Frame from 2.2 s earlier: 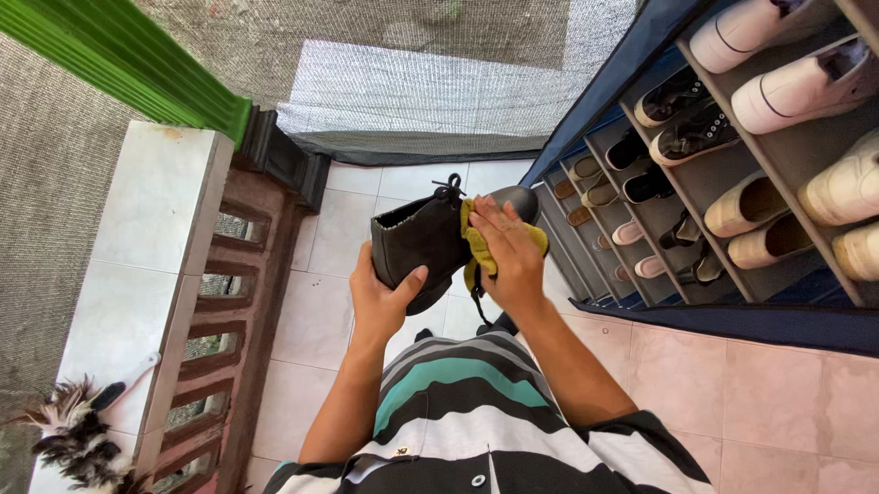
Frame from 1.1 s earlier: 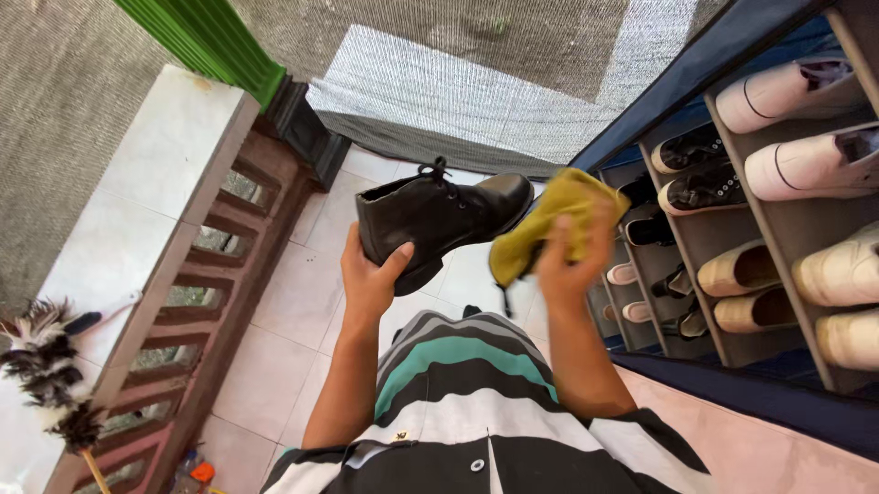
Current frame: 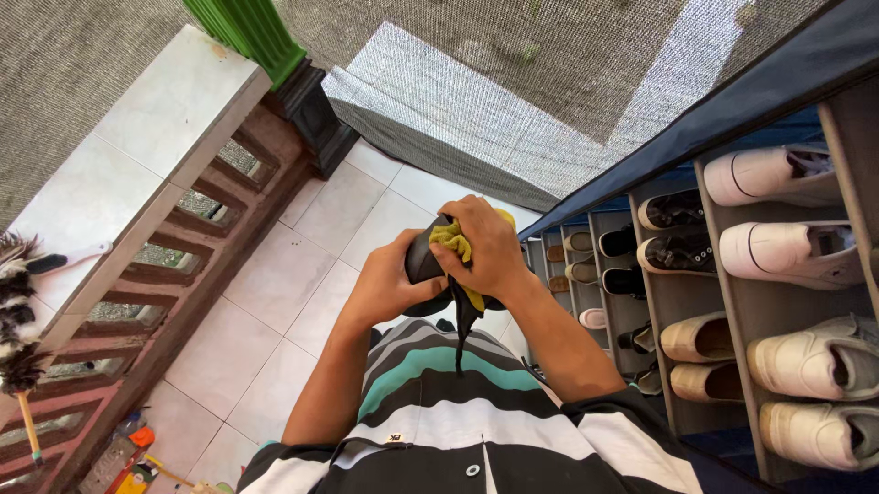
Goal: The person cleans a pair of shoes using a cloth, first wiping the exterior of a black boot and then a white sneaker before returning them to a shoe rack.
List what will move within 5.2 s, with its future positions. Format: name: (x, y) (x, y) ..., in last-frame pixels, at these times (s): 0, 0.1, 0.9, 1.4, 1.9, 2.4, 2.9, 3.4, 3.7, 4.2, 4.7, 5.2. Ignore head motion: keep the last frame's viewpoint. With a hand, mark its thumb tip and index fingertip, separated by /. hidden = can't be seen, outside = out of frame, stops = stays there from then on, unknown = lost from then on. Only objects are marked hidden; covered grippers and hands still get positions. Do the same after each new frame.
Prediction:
black leather boot: (429, 261) (433, 267) (421, 238) (424, 254) (417, 217) (415, 244) (416, 248) (406, 253) (418, 257) (425, 245) (414, 202) (440, 189)
yellow cleaning cloth: (460, 247) (467, 249) (477, 253) (463, 234) (465, 234) (486, 199) (451, 213) (442, 237) (478, 248) (470, 249) (457, 239) (481, 205)
left hand: (444, 283)/(430, 238) (439, 285)/(429, 234) (420, 260)/(397, 203) (428, 252)/(400, 209) (391, 244)/(368, 204) (436, 249)/(398, 195) (427, 263)/(405, 198) (411, 266)/(405, 208) (410, 264)/(407, 204) (401, 273)/(409, 200) (383, 220)/(401, 208) (444, 270)/(426, 217)
right hand: (434, 249)/(443, 212) (440, 241)/(454, 215) (437, 242)/(441, 189) (447, 215)/(454, 181) (431, 275)/(432, 245) (441, 209)/(449, 191) (455, 225)/(458, 194) (431, 268)/(450, 212) (461, 261)/(470, 216) (457, 280)/(480, 243) (453, 260)/(432, 240) (445, 237)/(462, 170)

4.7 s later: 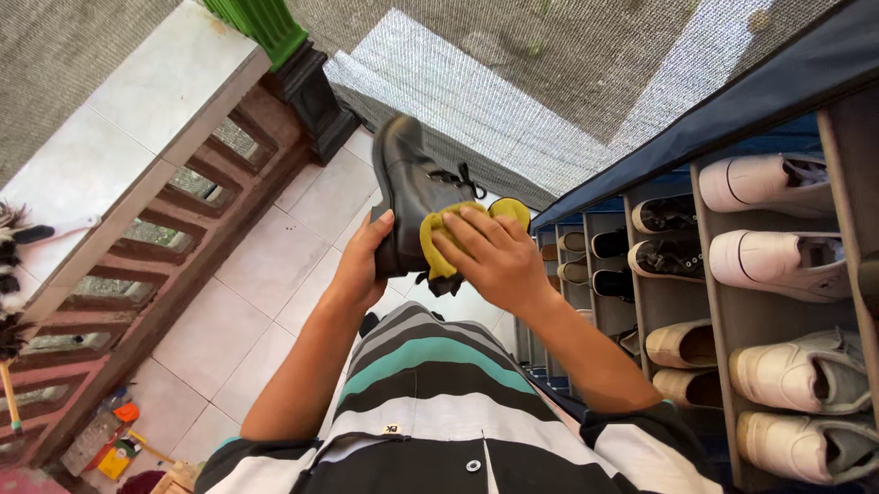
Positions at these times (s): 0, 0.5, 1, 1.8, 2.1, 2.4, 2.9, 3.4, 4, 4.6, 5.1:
black leather boot: (416, 196) (444, 184) (391, 175) (298, 166) (256, 149) (247, 146) (255, 156) (261, 169) (281, 201) (283, 198) (244, 139)
yellow cleaning cloth: (460, 236) (486, 203) (424, 247) (327, 219) (288, 200) (295, 195) (295, 207) (319, 211) (286, 108) (326, 105) (228, 188)
left hand: (385, 213)/(402, 201) (444, 267)/(427, 212) (364, 238)/(358, 189) (292, 221)/(289, 191) (269, 212)/(247, 179) (257, 208)/(237, 175) (237, 212)/(241, 174) (241, 220)/(236, 173) (246, 260)/(255, 202) (237, 267)/(255, 214) (212, 206)/(220, 167)
right hand: (455, 257)/(434, 236) (447, 234)/(468, 167) (418, 287)/(416, 242) (364, 234)/(344, 210) (293, 269)/(286, 200) (274, 254)/(274, 208) (314, 197)/(327, 173) (322, 201)/(329, 184) (306, 112)/(272, 66) (334, 99)/(319, 68) (224, 224)/(198, 197)

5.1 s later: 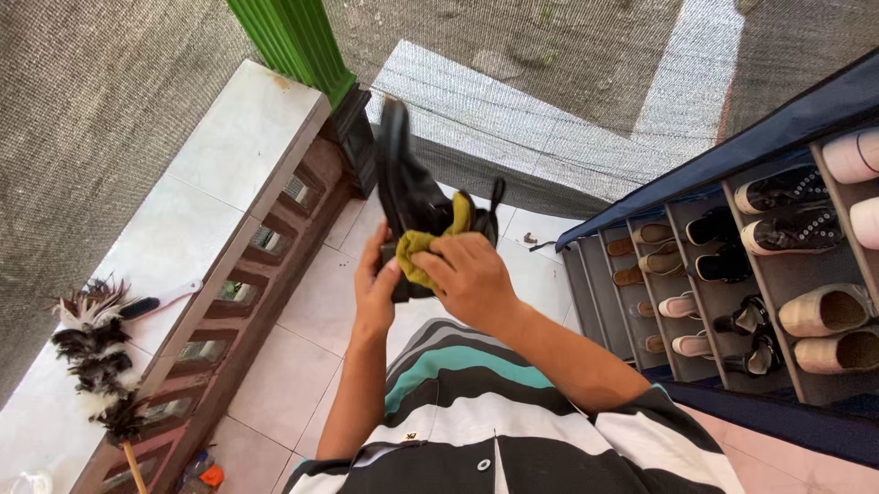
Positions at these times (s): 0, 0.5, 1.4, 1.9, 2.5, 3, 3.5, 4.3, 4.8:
black leather boot: (412, 195) (431, 211) (398, 178) (363, 190) (348, 197) (346, 196) (350, 197) (414, 226) (403, 196)
yellow cleaning cloth: (437, 244) (454, 205) (456, 226) (445, 243) (447, 243) (437, 245) (449, 263) (455, 261) (460, 259)
left hand: (396, 262)/(388, 224) (432, 277)/(417, 232) (409, 248)/(362, 205) (396, 248)/(357, 208) (391, 238)/(361, 206) (399, 233)/(368, 212) (389, 234)/(371, 210) (410, 310)/(421, 260) (416, 292)/(368, 200)
right hand: (430, 278)/(420, 257) (456, 200)/(451, 176) (449, 255)/(445, 230) (433, 273)/(422, 260) (440, 274)/(429, 259) (433, 270)/(424, 256) (480, 234)/(471, 215) (529, 319)/(471, 255) (441, 319)/(457, 235)

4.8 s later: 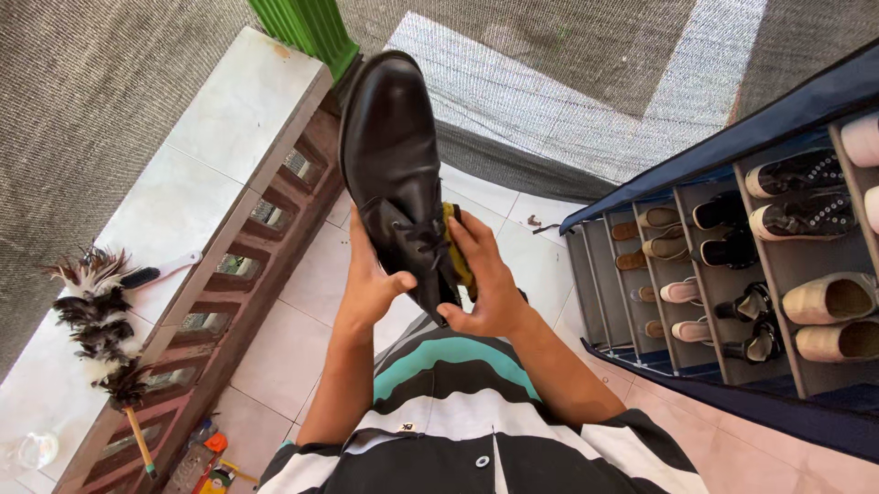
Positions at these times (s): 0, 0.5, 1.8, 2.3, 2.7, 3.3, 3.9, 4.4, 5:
black leather boot: (398, 185) (389, 189) (435, 237) (360, 192) (380, 202) (336, 192) (440, 223) (442, 247) (424, 276)
yellow cleaning cloth: (457, 250) (444, 247) (466, 177) (424, 228) (433, 249) (440, 267) (485, 205) (484, 263) (450, 264)
left hand: (412, 284)/(364, 190) (405, 282)/(354, 183) (429, 300)/(403, 204) (342, 253)/(333, 181) (356, 264)/(347, 179) (307, 247)/(327, 180) (416, 280)/(407, 199) (427, 289)/(418, 213) (445, 310)/(392, 248)
right hand: (438, 311)/(454, 225) (432, 326)/(419, 269) (454, 177)/(467, 111) (413, 270)/(412, 224) (445, 265)/(434, 227) (447, 271)/(434, 239) (439, 251)/(422, 237) (452, 252)/(438, 235) (443, 252)/(421, 236)

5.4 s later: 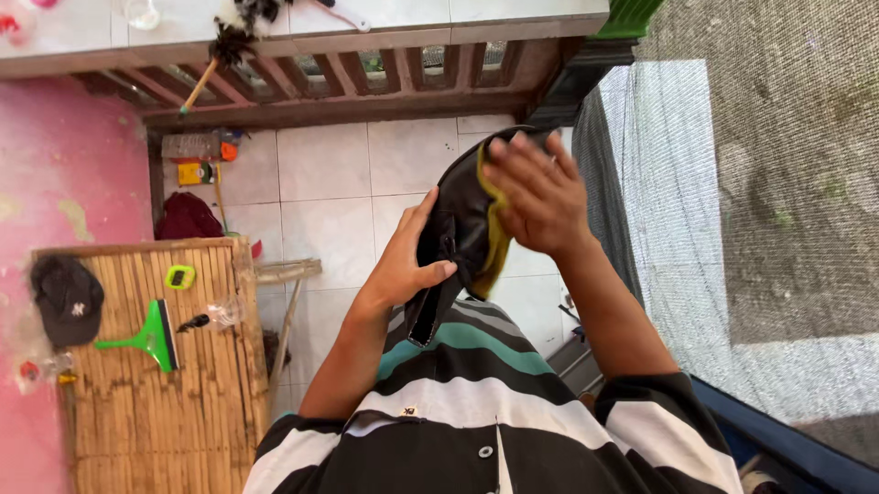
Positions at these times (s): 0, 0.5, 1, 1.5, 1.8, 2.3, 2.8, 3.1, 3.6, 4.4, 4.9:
black leather boot: (460, 233) (502, 240) (563, 224) (625, 186) (663, 168) (816, 363) outside outside outside outside outside
yellow cleaning cloth: (492, 226) (548, 258) (592, 254) (632, 234) (657, 253) (692, 405) outside outside outside outside outside
left hand: (451, 270)/(433, 190) (497, 280)/(478, 199) (551, 266)/(543, 185) (593, 207)/(607, 149) (620, 180)/(651, 135) (801, 354)/(818, 310) outside outside outside outside outside
right hand: (500, 196)/(487, 164) (541, 228)/(525, 194) (591, 244)/(576, 214) (615, 250)/(643, 213) (610, 274)/(638, 244) (694, 406)/(737, 395) outside outside outside outside outside

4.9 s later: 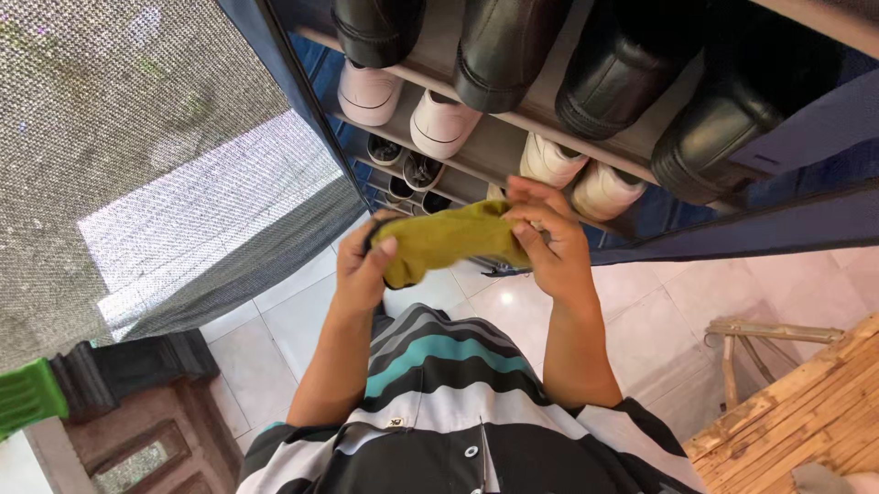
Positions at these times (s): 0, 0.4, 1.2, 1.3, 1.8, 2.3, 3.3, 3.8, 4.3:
yellow cleaning cloth: (453, 240) (477, 262) (469, 273) (474, 265) (519, 247) (531, 253) (403, 260) (402, 255) (434, 260)
white canvas sneaker: (444, 123) (444, 123) (444, 123) (444, 123) (444, 123) (444, 107) (382, 238) (343, 273) (336, 301)
left hand: (390, 246)/(404, 229) (463, 266)/(457, 250) (412, 238)/(405, 234) (424, 231)/(421, 230) (447, 197)/(443, 190) (454, 112)/(421, 96) (375, 299)/(336, 268) (328, 328)/(291, 297) (316, 365)/(276, 321)
right hand: (514, 228)/(506, 220) (494, 246)/(482, 237) (511, 276)/(524, 274) (507, 249)/(507, 258) (548, 242)/(548, 207) (560, 254)/(560, 220) (399, 294)/(379, 282) (401, 266)/(388, 258) (450, 253)/(441, 229)

